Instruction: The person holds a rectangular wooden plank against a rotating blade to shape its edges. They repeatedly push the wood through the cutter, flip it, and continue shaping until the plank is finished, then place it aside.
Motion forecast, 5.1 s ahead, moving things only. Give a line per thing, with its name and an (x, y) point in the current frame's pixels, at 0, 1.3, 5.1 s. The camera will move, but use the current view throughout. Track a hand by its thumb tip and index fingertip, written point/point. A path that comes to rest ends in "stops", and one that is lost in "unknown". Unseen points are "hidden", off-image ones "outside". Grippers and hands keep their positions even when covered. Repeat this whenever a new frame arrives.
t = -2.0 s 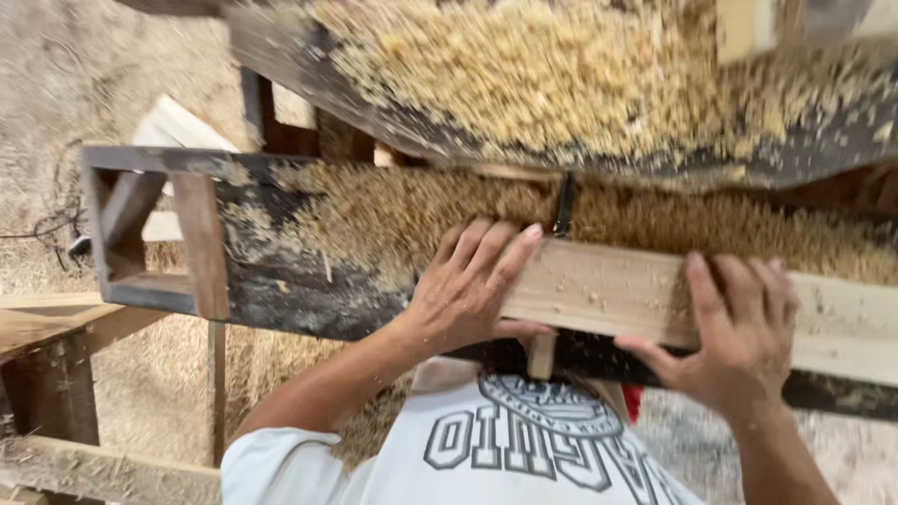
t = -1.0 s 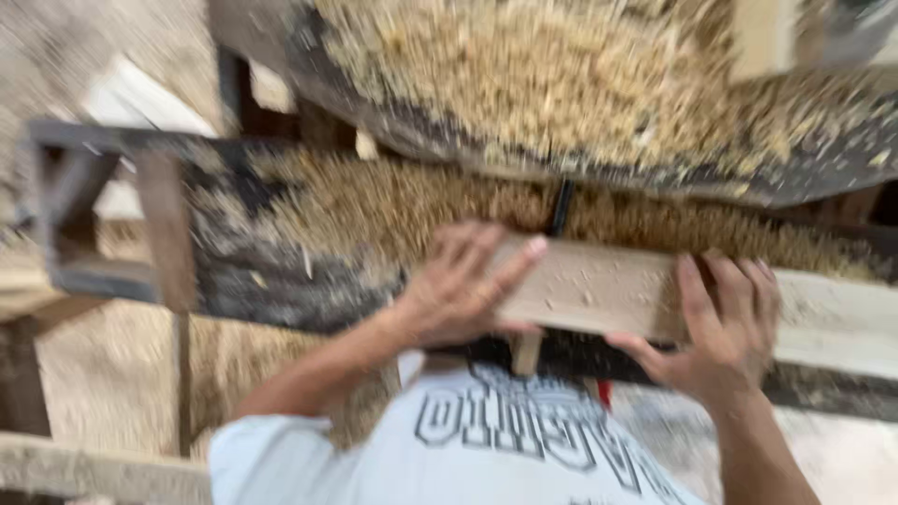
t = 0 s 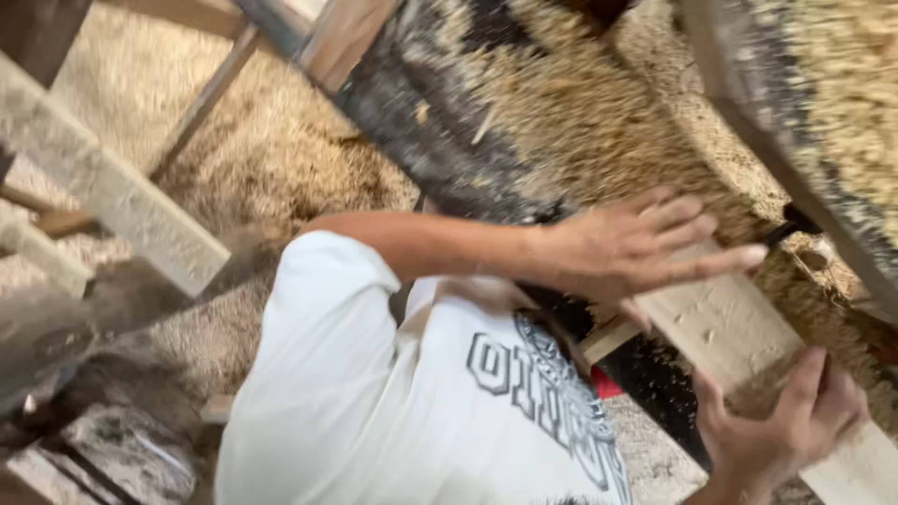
narrow wooden plank with cut slots: (765, 372) (555, 339) hidden
left hand: (648, 317)/(744, 246) (453, 289)/(445, 272) outside
right hand: (701, 368)/(808, 350) (699, 406)/(689, 403) (564, 381)/(574, 319)

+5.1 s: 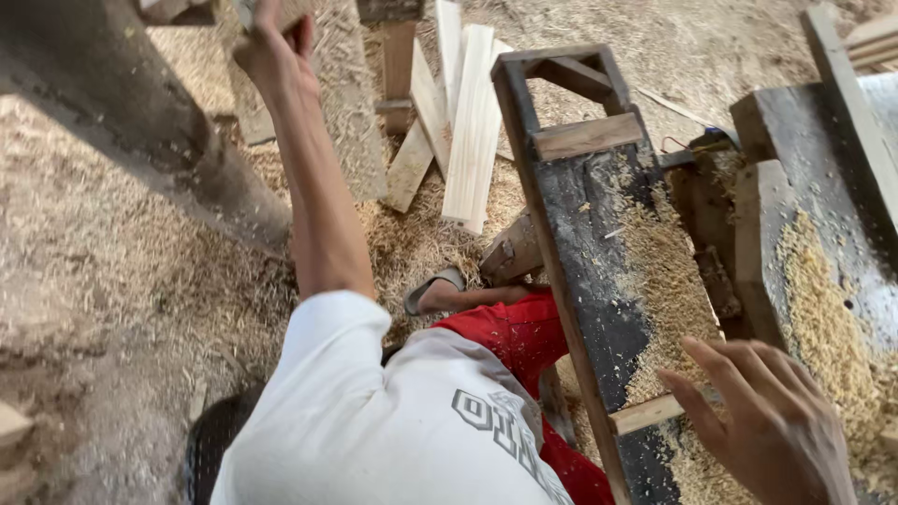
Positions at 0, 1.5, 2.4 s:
wide wooden plank with pencil marks: (281, 14) (517, 121) outside
left hand: outside (497, 61)/(545, 58) (547, 262)/(581, 236)
right hand: (663, 387)/(686, 343) (532, 347)/(569, 302) outside

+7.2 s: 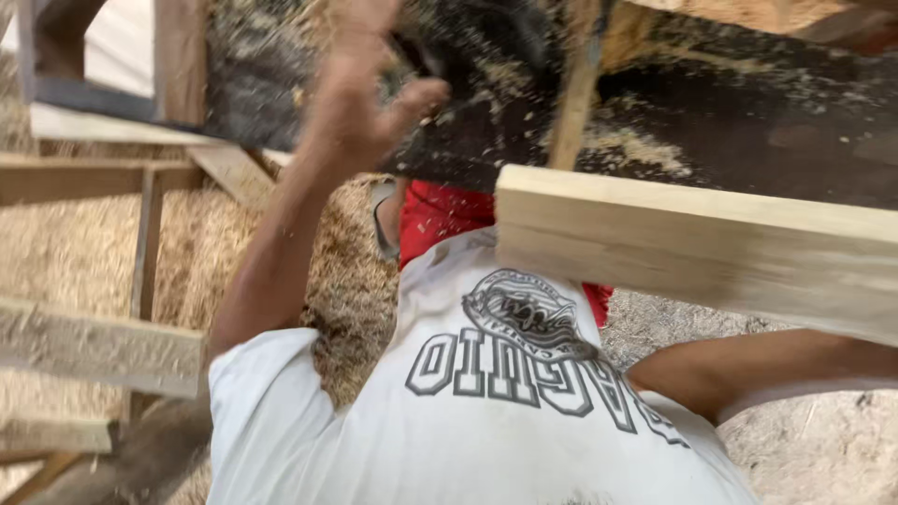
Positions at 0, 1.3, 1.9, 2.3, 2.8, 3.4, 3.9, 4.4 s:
wide wooden plank with pencil marks: hidden (695, 147) (645, 162) (642, 156) (624, 159) (627, 155) (636, 148) (641, 136)
left hand: (414, 101)/(385, 28) (472, 158)/(454, 110) (482, 139)/(459, 81) (479, 140)/(457, 78) (445, 143)/(411, 94) (444, 137)/(415, 83) (445, 127)/(418, 74) (447, 111)/(419, 60)

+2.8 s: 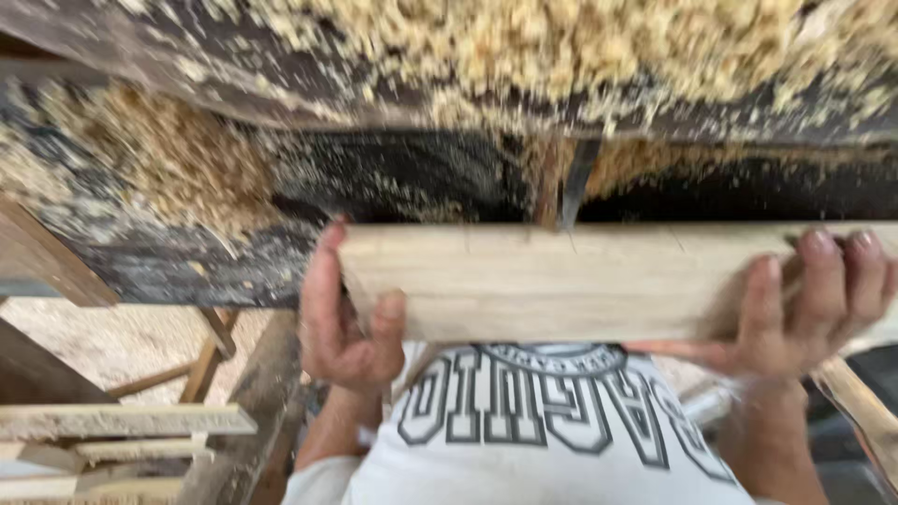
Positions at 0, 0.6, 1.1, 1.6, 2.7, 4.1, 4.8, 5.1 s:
wide wooden plank with pencil marks: (617, 282) (622, 281) (635, 276) (642, 269) (659, 277) (640, 258) (651, 280) (649, 277)
left hand: (384, 300)/(323, 257) (382, 292)/(323, 252) (380, 282)/(321, 243) (375, 273)/(316, 230) (392, 278)/(323, 238) (392, 265)/(325, 219) (410, 287)/(350, 251) (417, 285)/(350, 247)
right hand: (644, 349)/(764, 261) (639, 347)/(753, 258) (632, 340)/(750, 248) (630, 336)/(752, 238) (637, 326)/(750, 228) (653, 326)/(783, 233) (667, 335)/(780, 245) (668, 335)/(785, 242)

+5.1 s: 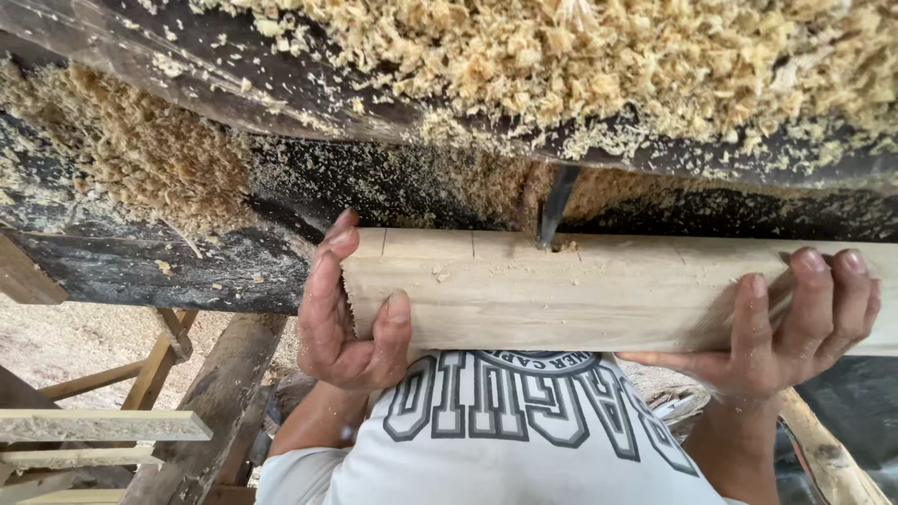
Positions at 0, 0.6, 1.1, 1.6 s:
wide wooden plank with pencil marks: (617, 293) (612, 283) (608, 267) (620, 293)
left hand: (393, 292)/(326, 252) (388, 283)/(317, 244) (383, 261)/(313, 219) (398, 297)/(340, 257)
right hand: (631, 347)/(740, 266) (636, 342)/(749, 257) (636, 325)/(758, 241) (647, 352)/(759, 267)

